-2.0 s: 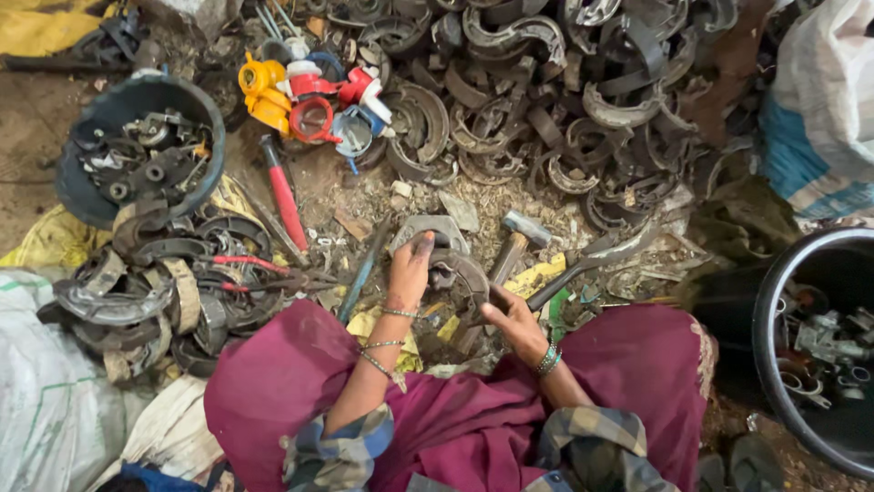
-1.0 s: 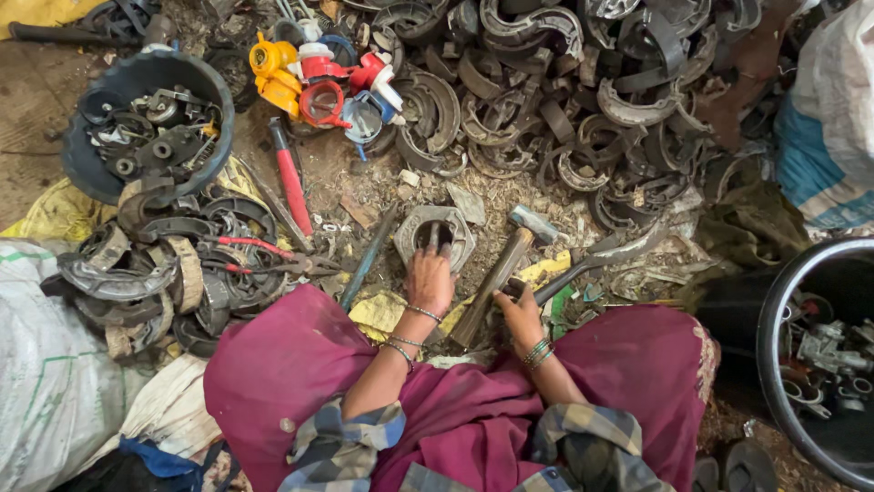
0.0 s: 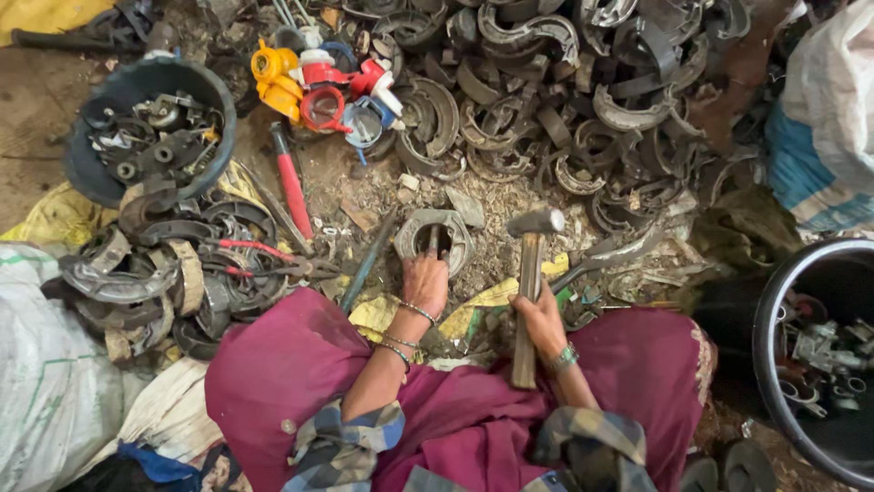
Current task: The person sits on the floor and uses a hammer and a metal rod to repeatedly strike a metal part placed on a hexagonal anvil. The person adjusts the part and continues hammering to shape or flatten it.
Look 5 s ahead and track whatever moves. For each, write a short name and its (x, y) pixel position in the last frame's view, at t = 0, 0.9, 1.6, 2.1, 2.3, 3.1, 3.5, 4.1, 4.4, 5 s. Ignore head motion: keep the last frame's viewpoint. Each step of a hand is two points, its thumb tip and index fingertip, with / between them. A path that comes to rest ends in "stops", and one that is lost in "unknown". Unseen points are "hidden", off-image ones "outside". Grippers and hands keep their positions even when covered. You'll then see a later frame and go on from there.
wooden-handled hammer: (530, 273) (540, 266) (502, 277) (566, 274) (493, 285) (523, 290) (495, 284) (504, 282) (537, 275) (545, 279)
left hand: (442, 262)/(440, 260) (440, 268)/(442, 262) (442, 269)/(443, 271) (442, 265)/(443, 260) (442, 268)/(444, 266) (446, 270)/(446, 268) (448, 270)/(447, 264) (446, 271)/(445, 264) (445, 269)/(442, 258) (456, 275)/(449, 264)
right hand: (514, 298)/(526, 278) (516, 294)/(539, 270) (497, 308)/(512, 294) (543, 309)/(559, 277) (485, 305)/(501, 289) (516, 312)/(525, 297) (491, 306)/(504, 291) (500, 305)/(510, 297) (527, 302)/(529, 290) (536, 310)/(538, 293)

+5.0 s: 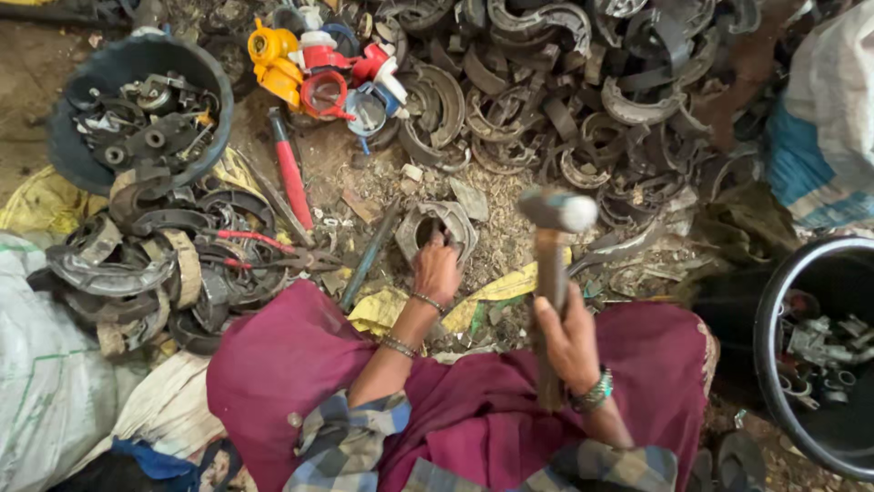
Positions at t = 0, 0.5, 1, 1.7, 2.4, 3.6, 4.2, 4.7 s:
curved metal brake shoe: (437, 232) (430, 229) (454, 231) (450, 212) (448, 213) (452, 242) stops
wooden-handled hammer: (550, 273) (504, 288) (603, 247) (599, 141) stops
long curved metal cleaver: (612, 251) (612, 251) (624, 246) (636, 241) (620, 249) (551, 218) (526, 215) (570, 177)
left hand: (458, 269)/(451, 257) (447, 259)/(446, 247) (457, 261)/(449, 226) (451, 228)/(441, 211) (402, 205)/(418, 207) (447, 258)/(437, 234) stops
right hand: (543, 304)/(544, 287) (500, 305)/(508, 297) (604, 221)/(580, 225) (575, 252)/(591, 248) (562, 263)/(587, 265) (527, 298)/(548, 269) (508, 310)/(528, 281) (530, 297)/(534, 283)

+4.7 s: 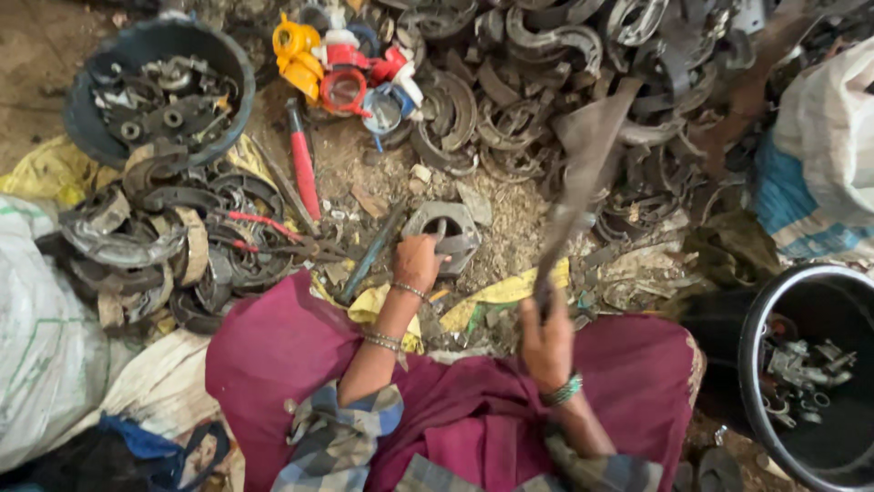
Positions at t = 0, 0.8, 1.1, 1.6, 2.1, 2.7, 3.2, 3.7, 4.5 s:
curved metal brake shoe: (455, 243) (454, 243) (450, 237) (447, 238) (447, 251) (448, 250) (456, 246) (461, 247) (460, 264)
long curved metal cleaver: (580, 184) (626, 224) (604, 180) (529, 214) (479, 255) (503, 249) (483, 237) (678, 301) (513, 249)
left hand: (448, 260)/(441, 239) (446, 256)/(437, 245) (445, 250)/(434, 249) (440, 244)/(431, 249) (436, 251)/(430, 255) (440, 255)/(431, 258) (442, 253)/(438, 258) (446, 258)/(440, 261) (447, 259)/(443, 259)
right hand: (529, 303)/(534, 289) (520, 297)/(531, 285) (553, 296)/(565, 278) (517, 300)/(532, 281) (486, 326)/(495, 301) (501, 311)/(514, 290) (496, 314)/(508, 299) (540, 299)/(554, 284) (508, 313)/(523, 290)

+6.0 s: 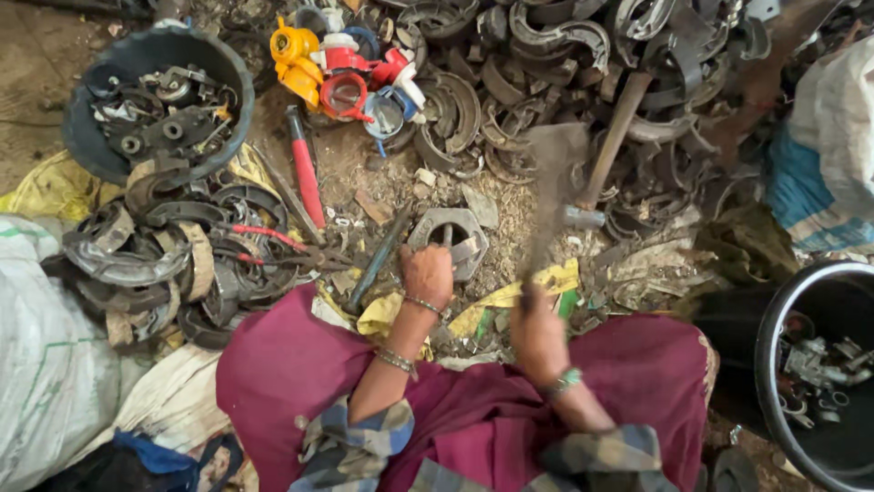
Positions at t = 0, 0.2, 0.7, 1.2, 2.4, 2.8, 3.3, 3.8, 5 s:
long curved metal cleaver: (549, 205) (511, 234) (489, 244) (479, 246) (522, 209) (478, 239) (489, 236) (507, 199) (505, 237)
right hand: (518, 306)/(530, 295) (510, 314)/(525, 295) (503, 314)/(512, 298) (504, 314)/(514, 303) (519, 298)/(535, 284) (505, 310)/(513, 300) (508, 306)/(518, 300) (506, 292)/(515, 285) (506, 297)/(519, 289)

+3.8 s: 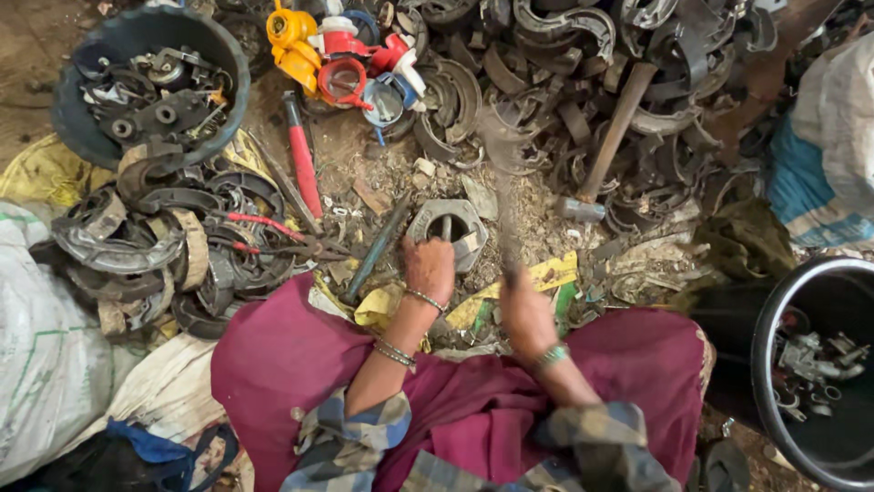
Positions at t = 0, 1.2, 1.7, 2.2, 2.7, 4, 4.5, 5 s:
curved metal brake shoe: (463, 246) (466, 258) (466, 266) (466, 265) (468, 260) stops
long curved metal cleaver: (507, 191) (504, 229) (493, 227) (491, 223) (508, 216) (469, 221) (479, 216) (484, 219)

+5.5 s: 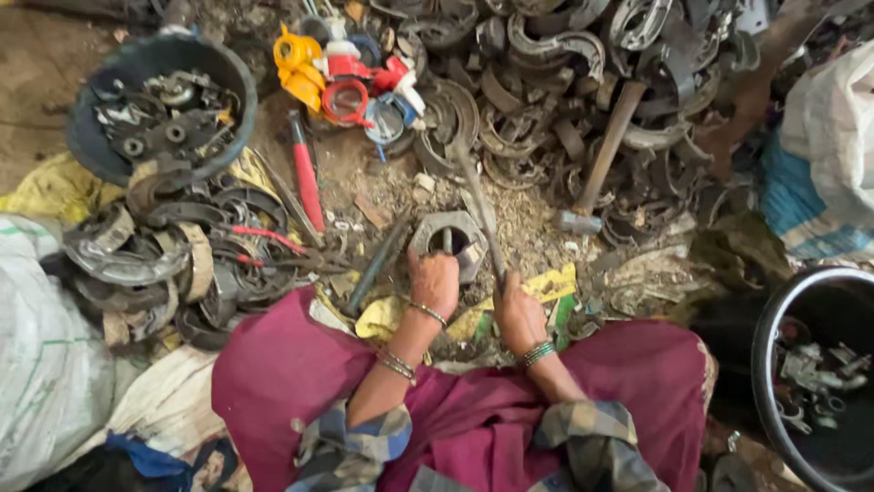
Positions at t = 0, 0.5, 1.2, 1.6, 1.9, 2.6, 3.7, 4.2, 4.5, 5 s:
curved metal brake shoe: (467, 257) (464, 253) (466, 255) (463, 254) (463, 252) (443, 244) (452, 238) stops
long curved metal cleaver: (483, 215) (513, 197) (551, 214) (548, 215) (504, 219) (486, 240) (499, 246) (502, 242) (617, 223) (636, 201)
left hand: (446, 257)/(446, 264) (446, 262)/(446, 270) (443, 262)/(444, 270) (445, 263)/(446, 272) (446, 263)/(446, 270) (425, 260)/(421, 259) (439, 260)/(434, 239) (430, 249)/(427, 238) (430, 245)/(429, 240) (429, 243)/(432, 245)
right hand: (495, 279)/(509, 270) (507, 276)/(523, 267) (512, 288)/(524, 284) (513, 289)/(525, 284) (506, 296)/(517, 291) (490, 308)/(501, 304) (489, 304)/(500, 302) (498, 308)/(508, 285) (527, 315)/(544, 291) (541, 310)/(553, 295)

